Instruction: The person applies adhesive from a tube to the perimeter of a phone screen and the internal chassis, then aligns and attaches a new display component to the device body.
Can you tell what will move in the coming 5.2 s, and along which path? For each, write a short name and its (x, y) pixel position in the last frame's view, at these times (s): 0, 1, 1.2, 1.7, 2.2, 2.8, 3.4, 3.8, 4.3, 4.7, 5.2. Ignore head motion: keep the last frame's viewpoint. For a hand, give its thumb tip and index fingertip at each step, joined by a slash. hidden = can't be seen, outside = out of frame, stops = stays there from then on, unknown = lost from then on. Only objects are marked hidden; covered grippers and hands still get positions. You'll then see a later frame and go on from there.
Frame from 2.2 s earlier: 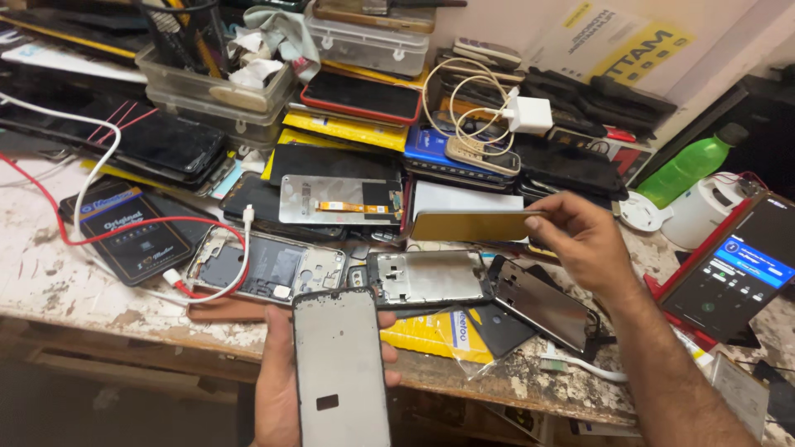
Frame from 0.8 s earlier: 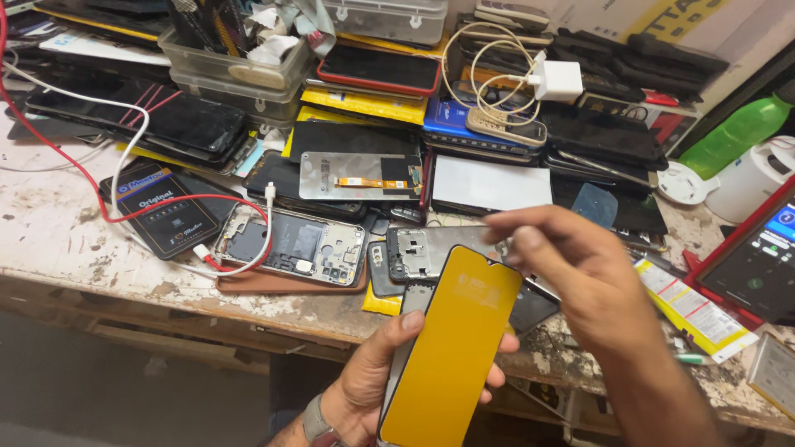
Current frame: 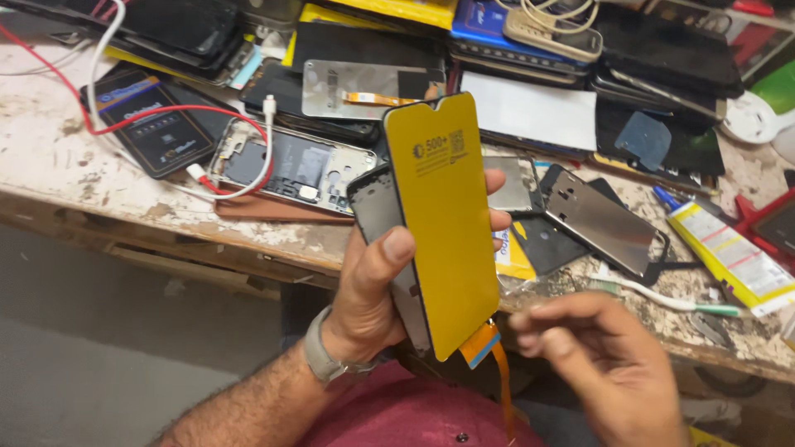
phone chassis with grey metal plate: (383, 217) (390, 226) (388, 225) (394, 231) (394, 232) (396, 235) (387, 235) (376, 251) (411, 300) (431, 307) (470, 271)
yellow-backed phone display with orange flex cable: (443, 223) (446, 231) (444, 233) (449, 238) (450, 238) (455, 243) (442, 239) (438, 237) (484, 272) (492, 275) (531, 353)
left hand: (399, 233)/(467, 165) (421, 246)/(473, 171) (422, 244)/(468, 167) (427, 249)/(472, 176) (426, 250)/(470, 173) (427, 256)/(480, 184) (422, 257)/(465, 176) (416, 275)/(447, 172) (484, 340)/(479, 194) (497, 348)/(469, 200) (452, 233)/(515, 246)
right hand: (566, 328)/(555, 307) (520, 364)/(517, 335) (521, 364)/(521, 336) (521, 368)/(522, 342) (522, 369)/(521, 343) (521, 372)/(521, 349) (528, 363)/(532, 340) (550, 370)/(567, 345) (521, 402)/(618, 296) (484, 381)/(567, 256) (604, 371)/(724, 268)

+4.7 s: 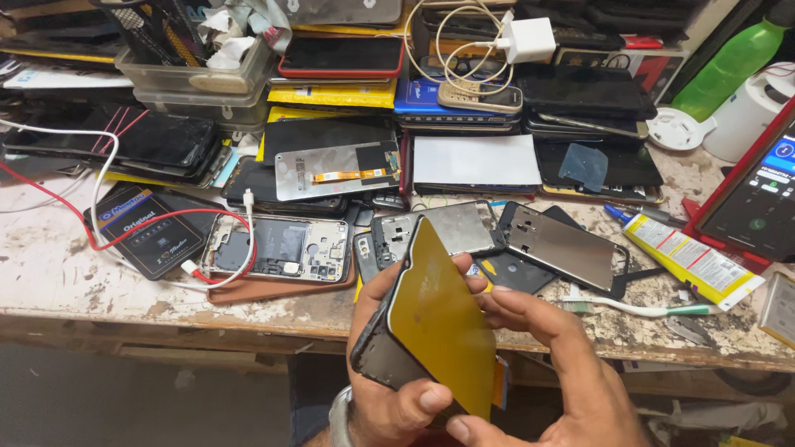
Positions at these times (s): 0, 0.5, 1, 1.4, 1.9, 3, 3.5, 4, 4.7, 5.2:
phone chassis with grey metal plate: (390, 360) (427, 322) (425, 373) (435, 332) (447, 356) (454, 373) (452, 372) (453, 375) (455, 377) (430, 349)
yellow-backed phone display with orange flex cable: (441, 323) (469, 385) (480, 388) (493, 330) (499, 352) (500, 369) (498, 367) (498, 370) (499, 372) (480, 352)
left hand: (436, 384)/(417, 261) (400, 293)/(468, 293) (444, 347)/(520, 317) (448, 368)/(506, 285) (465, 411)/(486, 274) (467, 433)/(496, 300) (467, 432)/(494, 296) (467, 437)/(499, 299) (473, 443)/(505, 295) (443, 396)/(504, 328)
right hand: (457, 423)/(502, 294) (540, 390)/(577, 287) (567, 375)/(481, 341) (559, 277)/(570, 244) (519, 282)/(526, 262) (529, 303)/(532, 287) (529, 302)/(532, 284) (530, 309)/(536, 293) (534, 305)/(548, 296) (564, 296)/(571, 276)

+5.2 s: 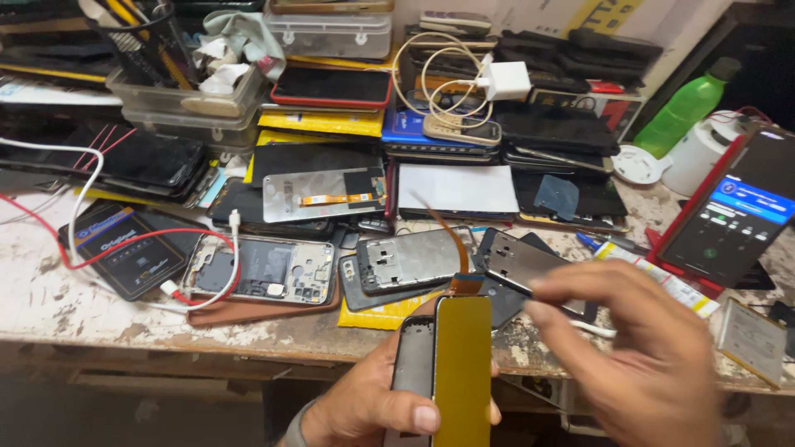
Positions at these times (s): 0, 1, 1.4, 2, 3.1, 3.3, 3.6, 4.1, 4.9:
phone chassis with grey metal plate: (415, 372) (429, 385) (428, 384) (429, 380) (409, 370) (404, 366) (400, 366) (401, 363) (393, 361)
yellow-backed phone display with orange flex cable: (463, 375) (472, 388) (470, 386) (468, 383) (456, 378) (455, 374) (449, 373) (452, 374) (444, 379)
left hand: (429, 419)/(486, 351) outside/(477, 316) outside/(480, 317) (441, 436)/(475, 313) (419, 417)/(473, 325) (406, 399)/(489, 371) (398, 395)/(475, 334) (400, 394)/(484, 340) (391, 388)/(475, 349)
right hand: (541, 318)/(547, 299) (502, 321)/(507, 309) (496, 320)/(504, 304) (487, 326)/(493, 311) (561, 241)/(563, 205) (515, 276)/(493, 262) (546, 241)/(529, 226) (494, 311)/(467, 286) (494, 342)/(466, 300)

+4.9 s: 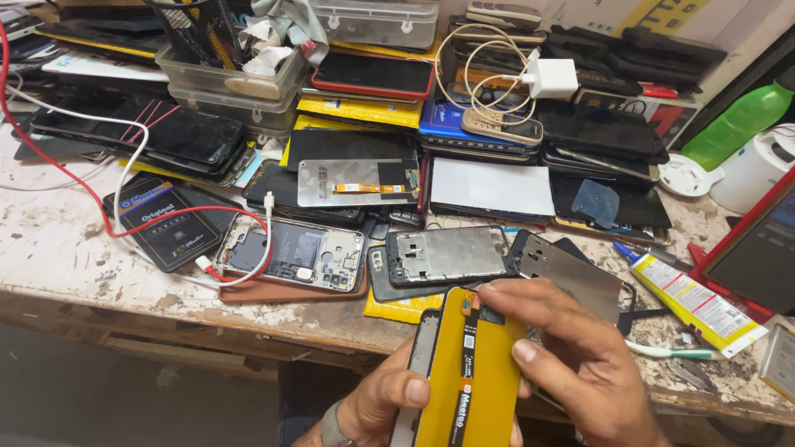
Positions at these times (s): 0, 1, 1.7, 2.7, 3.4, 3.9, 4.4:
phone chassis with grey metal plate: (422, 355) (418, 354) (419, 357) (407, 333) (395, 320) (406, 322) (419, 325)
yellow-backed phone display with orange flex cable: (472, 379) (465, 380) (447, 309) (685, 338) (626, 407) (654, 324) (557, 342)
left hand: (422, 383)/(505, 351) (414, 379)/(499, 350) (417, 325)/(424, 225) (302, 283)/(435, 253) (305, 267)/(416, 248) (338, 296)/(418, 250) (369, 324)/(421, 237)
right hand: (524, 346)/(498, 301) (536, 383)/(489, 305) (474, 421)/(531, 331) (584, 320)/(603, 279) (596, 395)/(601, 325) (627, 428)/(624, 317) (550, 437)/(560, 351)

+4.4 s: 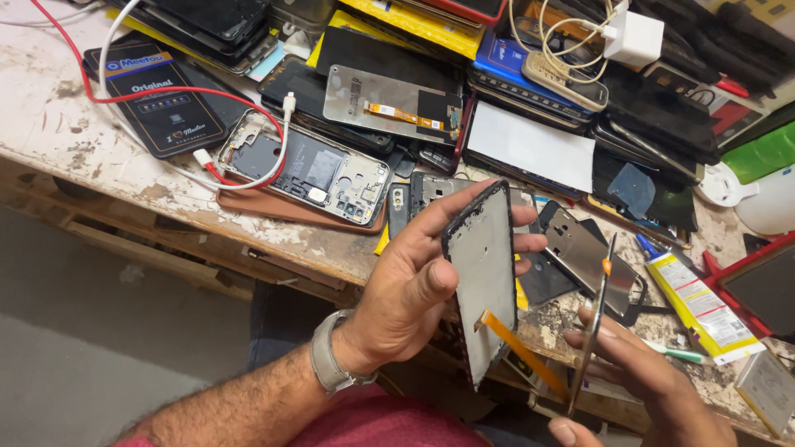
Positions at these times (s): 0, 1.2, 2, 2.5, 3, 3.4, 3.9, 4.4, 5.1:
phone chassis with grey metal plate: (482, 281) (500, 293) (498, 297) (545, 286) (506, 305) stops
yellow-backed phone display with orange flex cable: (593, 325) (518, 301) (512, 300) hidden hidden hidden hidden hidden hidden
left hand: (440, 268)/(493, 180) (488, 340)/(517, 216) (492, 326)/(518, 215) (482, 242)/(500, 217) (482, 266)/(496, 250) (487, 273)/(497, 258) (492, 289)/(493, 276) (490, 286)/(495, 266) (486, 278)/(494, 260)
right hand: (557, 413)/(596, 335) (497, 386)/(531, 310) (493, 390)/(523, 312) (576, 326)/(561, 297) (558, 332)/(521, 317) (549, 320)/(572, 295) (518, 291)/(540, 272) (533, 299)/(536, 286) (537, 312)/(559, 300)

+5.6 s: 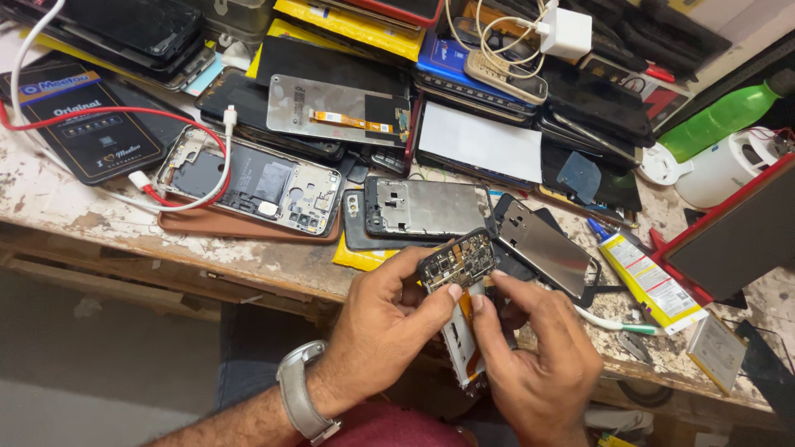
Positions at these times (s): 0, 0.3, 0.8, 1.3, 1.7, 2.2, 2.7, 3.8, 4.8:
phone chassis with grey metal plate: (463, 308) (463, 311) (460, 313) (454, 319) (452, 320) (455, 325) (453, 325) (465, 344) (395, 291)
left hand: (453, 292)/(460, 267) (453, 294)/(463, 268) (451, 294)/(459, 271) (446, 300)/(451, 284) (442, 296)/(451, 277) (435, 291)/(442, 268) (432, 293)/(440, 268) (453, 310)/(462, 289) (359, 257)/(367, 232)
right hand: (480, 300)/(500, 279) (478, 301)/(494, 286) (473, 305)/(485, 282) (465, 314)/(468, 286) (468, 315)/(473, 287) (483, 323)/(489, 268) (472, 330)/(475, 296) (474, 322)/(477, 318) (586, 303)/(597, 283)

